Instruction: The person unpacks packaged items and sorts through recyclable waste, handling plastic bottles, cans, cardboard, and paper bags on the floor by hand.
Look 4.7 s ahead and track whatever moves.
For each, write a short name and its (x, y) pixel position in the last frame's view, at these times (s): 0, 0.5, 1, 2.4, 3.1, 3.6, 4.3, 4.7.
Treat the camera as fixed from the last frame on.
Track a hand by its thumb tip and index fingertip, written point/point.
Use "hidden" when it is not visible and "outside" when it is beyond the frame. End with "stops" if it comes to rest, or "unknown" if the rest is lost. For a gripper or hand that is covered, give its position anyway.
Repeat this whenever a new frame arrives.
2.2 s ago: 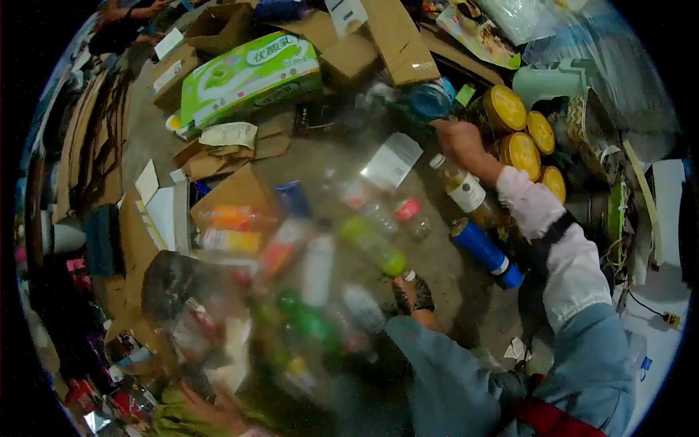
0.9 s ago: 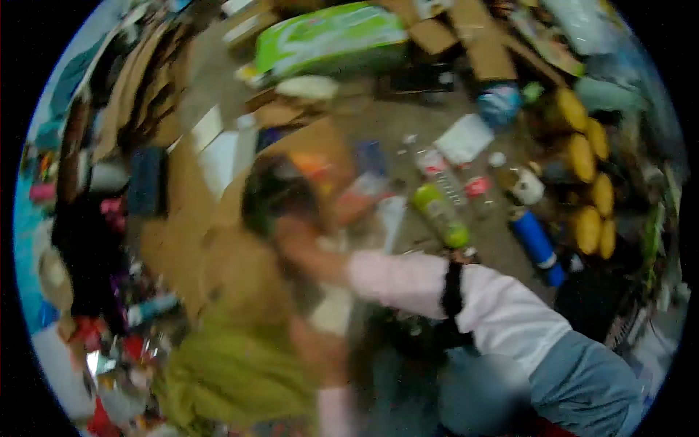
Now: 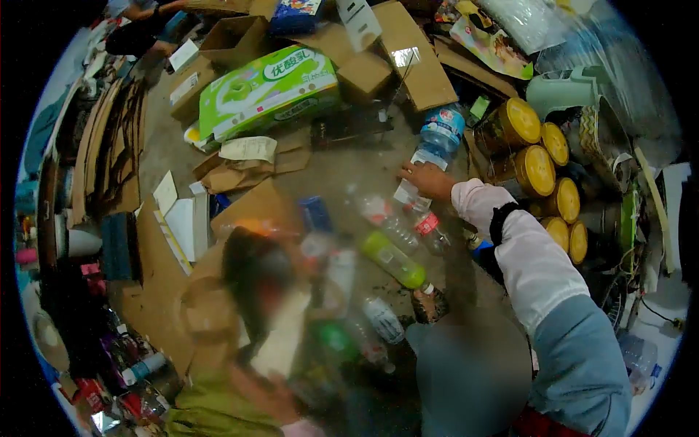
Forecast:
foil-lined brown paper bag: (249, 304) (254, 296) (246, 315) (246, 316) (247, 319) (238, 318) (114, 357) (142, 363)
small white paper card: (418, 182) (420, 193) (426, 192) (240, 296) (234, 295) (234, 292) hidden hidden
black flattened box: (352, 125) (352, 125) (352, 125) (352, 125) (336, 134) (228, 291) (97, 348) (119, 355)
lime green plastic bottle: hidden hidden hidden hidden hidden hidden (261, 360) (287, 349)
left hand: (268, 371)/(234, 363) (269, 364)/(235, 358) (257, 368)/(240, 349) (220, 381)/(214, 376) (223, 389)/(216, 387) (212, 379)/(202, 375) (131, 419)/(130, 416) (149, 399)/(151, 394)
right hand: (422, 189)/(401, 174) (428, 198)/(410, 178) (436, 201)/(417, 174) (353, 147)/(354, 139) (391, 130)/(390, 128) (248, 320)/(238, 310) (286, 312)/(267, 304) (310, 328)/(286, 326)

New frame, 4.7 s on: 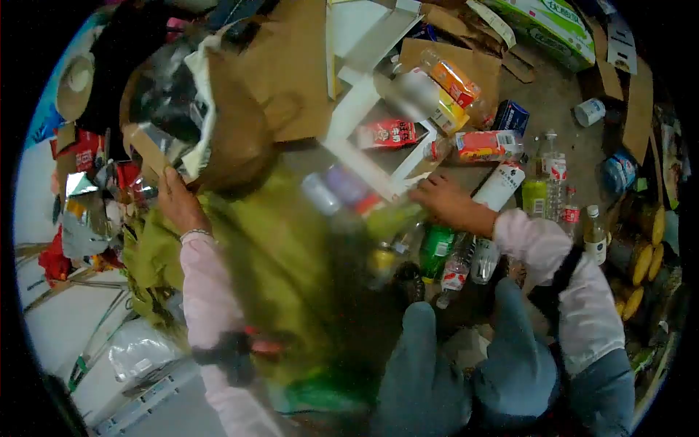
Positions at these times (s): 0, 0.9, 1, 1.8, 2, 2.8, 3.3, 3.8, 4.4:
foil-lined brown paper bag: (197, 115) (262, 109) (252, 110) (221, 133) (217, 128) (229, 120) (219, 154) (210, 242) (263, 255)
dark green flattened box: hidden (274, 114) (272, 110) (273, 88) hidden hidden hidden hidden hidden
black flattened box: (166, 93) (250, 107) (246, 103) (228, 113) hidden hidden hidden hidden hidden
lime green plastic bottle: (395, 215) (496, 168) stops
red drink carton: (388, 134) (388, 134) (388, 134) (388, 134) (388, 134) (400, 151) (564, 226) (542, 310) hidden
left hand: (166, 168)/(172, 164) (203, 173)/(209, 163) (201, 176)/(208, 170) (178, 197)/(180, 189) (179, 199)/(187, 193) (192, 199)/(193, 197) (177, 237)/(183, 226) (184, 339)/(179, 311) (210, 340)/(197, 324)
right hand: (435, 213)/(415, 191) (367, 220)/(354, 206) (368, 219)/(362, 206) (425, 161)/(423, 157) (410, 192)/(397, 183) (407, 156)/(404, 143) (559, 254)/(581, 222) (534, 328)/(551, 314) (533, 356)/(538, 349)

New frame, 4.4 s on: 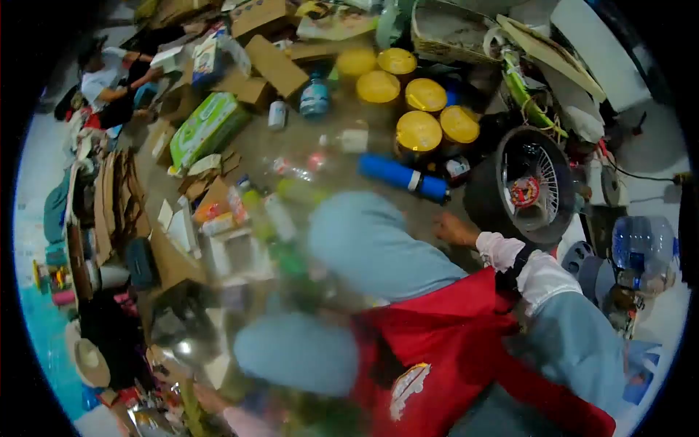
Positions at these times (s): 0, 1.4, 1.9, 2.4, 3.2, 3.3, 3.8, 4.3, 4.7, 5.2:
foil-lined brown paper bag: (191, 333) (196, 307) (199, 307) (210, 314) (193, 304) (197, 301) (171, 305) (196, 308) (193, 305) (200, 327)
red drink carton: hidden hidden hidden (381, 217) (214, 186) (184, 242) (188, 311) (204, 306) hidden hidden
blue drink carton: (248, 183) (248, 183) (248, 183) (248, 183) (248, 183) (248, 183) (248, 183) (248, 189) (252, 201) (256, 183)
left hand: (197, 384)/(194, 384) (194, 362)/(193, 361) (198, 364)/(189, 363) (186, 354)/(184, 358) (189, 338)/(184, 338) (194, 335)/(190, 336) (180, 346)/(178, 347) (184, 340)/(184, 344) (187, 337)/(189, 342) (201, 357)/(198, 359)
right hand: (437, 230)/(437, 222) (448, 207)/(447, 199) (414, 219)/(415, 205) (393, 225)/(395, 210) (213, 192)/(215, 189) (181, 247)/(187, 241) (247, 172)/(249, 167) (247, 186)/(248, 178) (256, 207)/(259, 200) (263, 172)/(272, 171)

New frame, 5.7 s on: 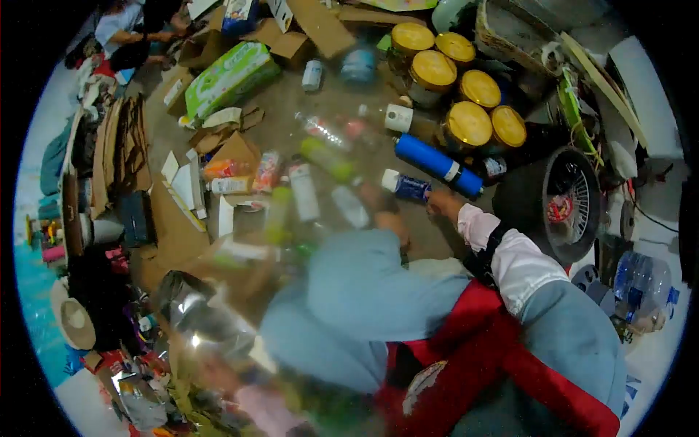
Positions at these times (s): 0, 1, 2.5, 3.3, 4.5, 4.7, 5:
foil-lined brown paper bag: (213, 317) (211, 292) (202, 270) (210, 287) (220, 247) (220, 235) (219, 228)
red drink carton: hidden hidden (200, 279) (206, 284) (210, 259) (210, 252) hidden
blue drink carton: (410, 187) (403, 187) (352, 155) (227, 287) (233, 260) (229, 253) (224, 248)
brown cardboard piece: (235, 158) (235, 158) (235, 158) (235, 158) (249, 100) (271, 80) (246, 129)
left hand: (209, 351)/(204, 352) (205, 340)/(199, 334) (196, 309)/(196, 311) (207, 330)/(204, 329) (218, 300)/(209, 294) (210, 279)/(206, 278) (207, 266)/(198, 262)
right hand: (426, 193)/(427, 195) (518, 238)/(518, 235) (363, 156)/(370, 138) (252, 153)/(254, 149) (286, 91)/(283, 98) (303, 107)/(302, 106) (285, 104)/(282, 107)

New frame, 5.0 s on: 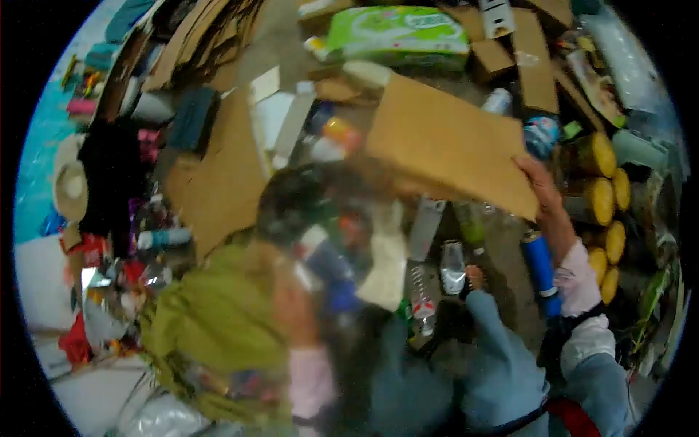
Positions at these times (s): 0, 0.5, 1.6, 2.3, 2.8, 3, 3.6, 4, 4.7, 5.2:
foil-lined brown paper bag: (333, 235) (320, 239) (353, 247) (364, 241) (363, 240) (362, 240) (355, 235) (350, 231) (317, 229) (369, 295)
brown cardboard piece: (453, 144) (369, 235) hidden hidden hidden hidden hidden hidden hidden hidden
brown paper bag with receipt: (352, 85) (352, 85) (352, 85) (352, 85) (360, 85) (378, 88) (400, 79) (485, 132) (412, 232) (327, 228)
left hand: (293, 279)/(278, 262) (348, 276)/(344, 253) (317, 243)/(297, 223) (312, 235)/(292, 224) (316, 236)/(294, 220) (316, 236)/(296, 221) (310, 230)/(288, 213) (416, 241)/(411, 218) (315, 264)/(321, 263) (380, 267)/(375, 251)
right hand: (520, 163)/(503, 153) (376, 228)/(375, 209) (372, 256)/(356, 227) (377, 107)/(378, 96) (398, 89)/(398, 91) (420, 94)/(426, 94) (457, 101)/(452, 105) (540, 186)/(539, 178) (467, 244)/(464, 239) (399, 274)/(398, 268)

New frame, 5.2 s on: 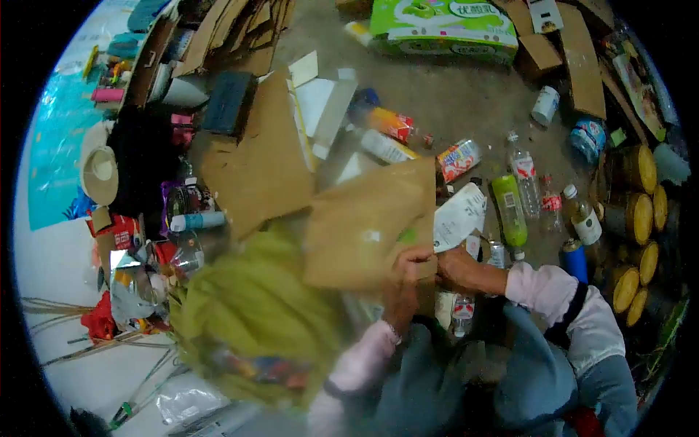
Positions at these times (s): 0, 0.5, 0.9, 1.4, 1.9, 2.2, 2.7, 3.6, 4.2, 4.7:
brown paper bag with receipt: (371, 224) (375, 225) (377, 231) (371, 232) (386, 227) (385, 227) (388, 228) (383, 223) (384, 244) (384, 244)
white flattened box: (325, 109) (325, 109) (325, 109) (323, 112) (404, 75) (538, 138) (549, 217) hidden hidden hidden
left hand: (425, 272)/(420, 254) (412, 268)/(398, 231) (404, 257)/(392, 226) (401, 259)/(392, 228) (404, 260)/(395, 234) (409, 264)/(397, 234) (399, 256)/(389, 241) (414, 243)/(434, 237) outside unknown
right hand: (440, 274)/(439, 268) (458, 194)/(454, 182) (369, 150)/(371, 145) (337, 135)/(343, 129) (466, 99)/(462, 100) (597, 180)/(583, 171) (603, 245)/(590, 234) (420, 241)/(421, 212) (603, 132)/(588, 126) (635, 250)/(630, 236)

